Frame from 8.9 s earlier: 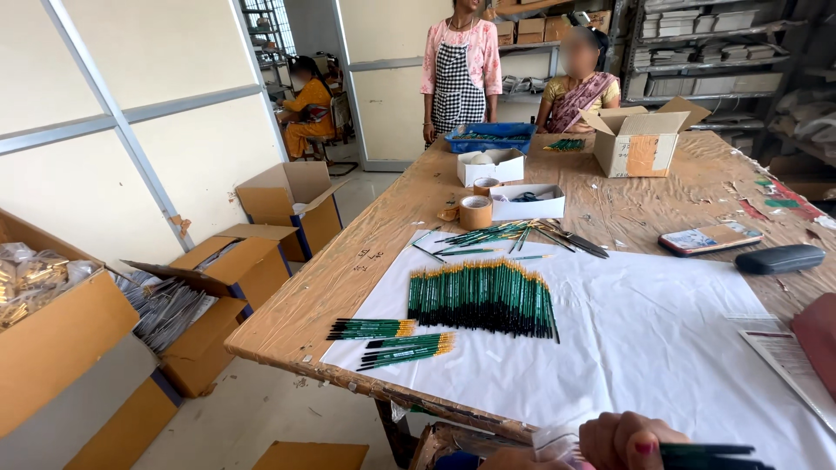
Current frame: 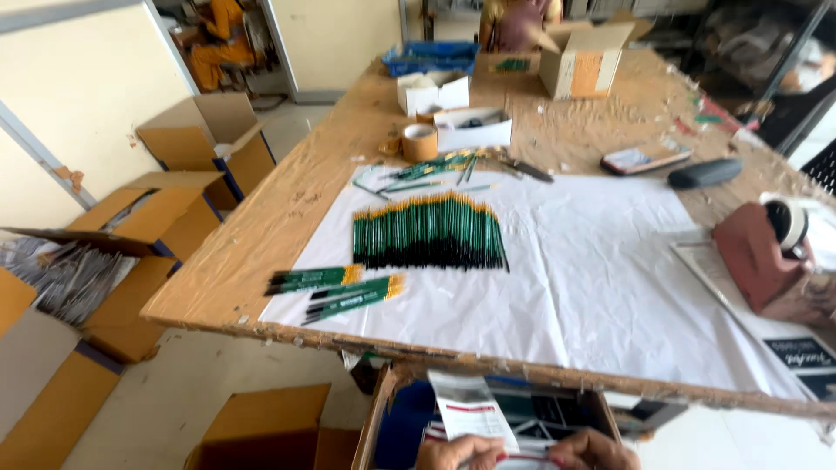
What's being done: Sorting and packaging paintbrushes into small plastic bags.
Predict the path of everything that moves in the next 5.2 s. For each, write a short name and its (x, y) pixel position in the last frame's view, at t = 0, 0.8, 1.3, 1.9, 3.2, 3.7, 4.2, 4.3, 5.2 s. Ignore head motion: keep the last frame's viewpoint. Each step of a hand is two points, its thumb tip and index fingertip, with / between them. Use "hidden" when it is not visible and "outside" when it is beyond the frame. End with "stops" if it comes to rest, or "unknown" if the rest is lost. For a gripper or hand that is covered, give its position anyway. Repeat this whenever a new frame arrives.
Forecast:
small bunch of green paintbrushes: (354, 299) (354, 299) (354, 299) (354, 299) (358, 297) (372, 309) (605, 330) (611, 373) (489, 407)
clear plastic bag with printed card: (525, 462) outside (531, 399) outside hidden hidden hidden hidden hidden
clear plastic bag with printed card: (472, 413) (468, 388) (361, 354) (475, 420) hidden hidden (479, 390) (498, 390) (497, 387)
left hand: (498, 447)/(499, 443) (487, 454)/(481, 443) (398, 393)/(385, 373) (465, 436)/(479, 417) unknown

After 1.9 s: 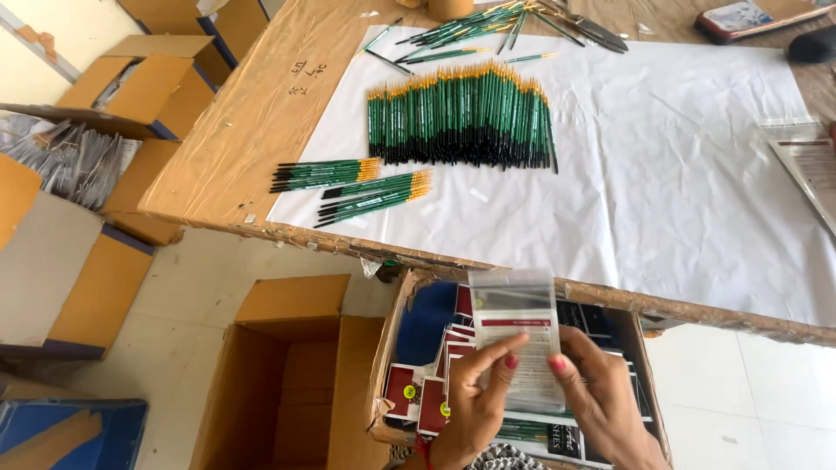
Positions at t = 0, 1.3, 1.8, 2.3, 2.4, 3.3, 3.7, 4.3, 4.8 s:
small bunch of green paintbrushes: (374, 197) (389, 206) (407, 222) (742, 271) (780, 344) (568, 360) hidden hidden hidden
clear plastic bag with printed card: (517, 342) hidden hidden (519, 309) (541, 310) (555, 317) (555, 325) (555, 354) (547, 378)
right hand: (546, 357)/(535, 338) (402, 227)/(419, 190) (422, 226)/(424, 216) (688, 236)/(669, 283) (716, 307)/(673, 341) (561, 343)/(565, 279) (540, 376)/(540, 344) (560, 385)/(547, 386) (595, 362)/(588, 354)

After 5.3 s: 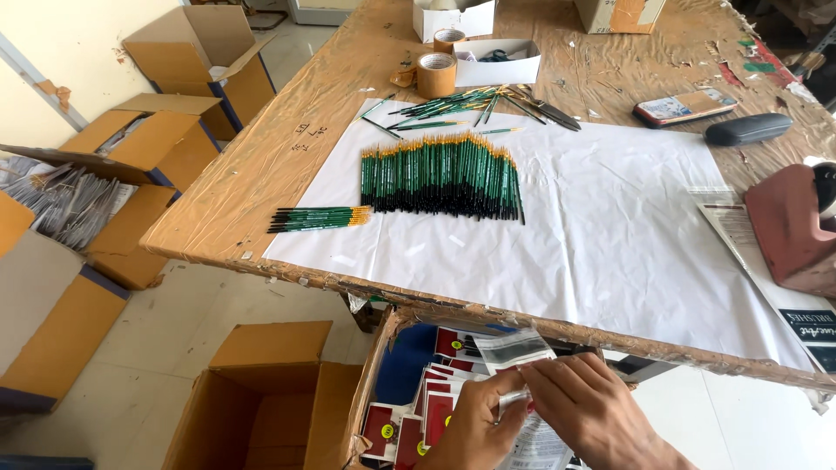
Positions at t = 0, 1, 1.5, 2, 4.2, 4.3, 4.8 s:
small bunch of green paintbrushes: (319, 218) (319, 218) (319, 218) (319, 218) (635, 264) (663, 285) (584, 307)
clear plastic bag with printed card: (513, 355) (497, 371) (512, 388) (485, 380) (492, 378) (496, 357) (519, 344)
left hand: (527, 406)/(539, 379) (517, 397)/(522, 387) (503, 427)/(515, 426) (502, 399)/(489, 388) (496, 407)/(497, 393) (504, 402)/(509, 372) (518, 375)/(512, 361)
right hand: (534, 402)/(530, 371) (574, 407)/(573, 412) (589, 426)/(575, 425) (530, 441)/(528, 434) (622, 249)/(613, 282) (640, 266)/(627, 309) (532, 303)/(532, 296)

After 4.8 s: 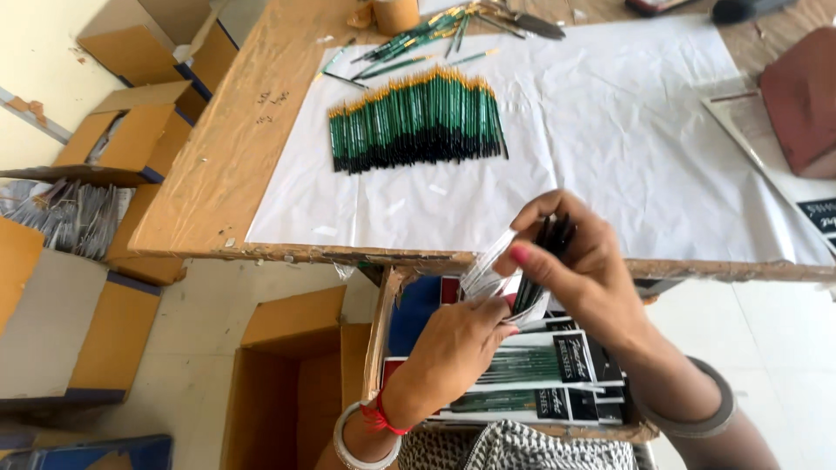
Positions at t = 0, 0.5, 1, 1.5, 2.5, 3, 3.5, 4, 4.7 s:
small bunch of green paintbrushes: (542, 265) (494, 304) hidden hidden hidden hidden hidden hidden hidden
clear plastic bag with printed card: (512, 294) (511, 302) (532, 322) (508, 357) (530, 367) (529, 374) (530, 386) (519, 371) (497, 386)
clear plastic bag with printed card: hidden (470, 271) (477, 271) (485, 287) (514, 314) (477, 301) (479, 321) (463, 297) (369, 288)
left hand: (514, 326)/(506, 312) (496, 329)/(482, 324) (453, 302)/(416, 234) (476, 310)/(492, 314) (510, 342)/(525, 322) (502, 334)/(508, 323) (491, 364)/(493, 364) (476, 334)/(469, 325) (376, 313)/(376, 295)
right hand: (513, 252)/(513, 243) (548, 332)/(552, 292) (524, 365)/(517, 352) (546, 343)/(545, 347) (753, 315)/(746, 302) (570, 330)/(572, 327) (584, 351)/(577, 354) (535, 374)/(531, 357) (506, 403)/(493, 317)

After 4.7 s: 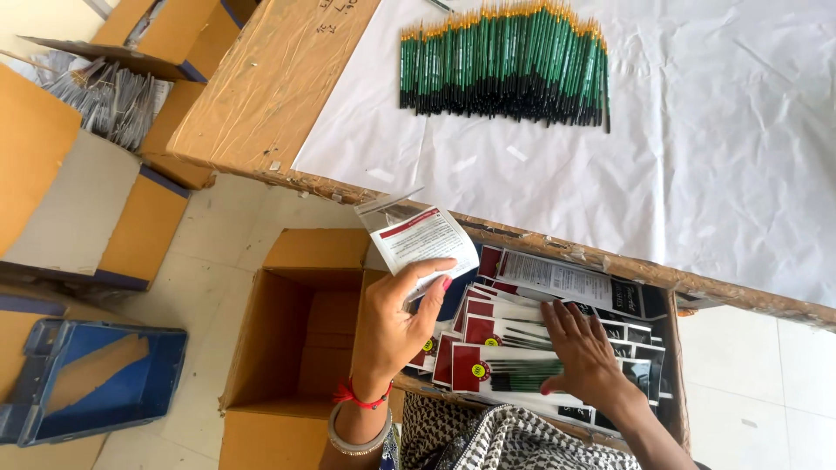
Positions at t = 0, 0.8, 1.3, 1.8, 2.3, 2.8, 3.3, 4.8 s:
clear plastic bag with printed card: (421, 244) (507, 290) (467, 306) (454, 310) (457, 274) stops
stack of packaged paintbrush sets: (549, 359) (554, 402) (557, 392) (525, 340) hidden hidden hidden hidden
large row of green paintbrushes: (503, 65) (503, 65) (503, 65) (503, 65) (519, 71) (658, 61) (698, 90) (729, 65)
left hand: (445, 281)/(449, 261) (501, 331)/(510, 274) (471, 331)/(476, 306) (445, 269)/(451, 257) (454, 22)/(416, 44) (643, 45)/(594, 7) (601, 29)/(584, 33) (658, 122)/(665, 129)
right hand: (541, 391)/(546, 301) (566, 424)/(554, 396) (576, 409)/(567, 359) (572, 320)/(557, 300) (606, 29)/(648, 62) (670, 30)/(725, 47) (804, 63)/(824, 85) (606, 166)/(599, 152)

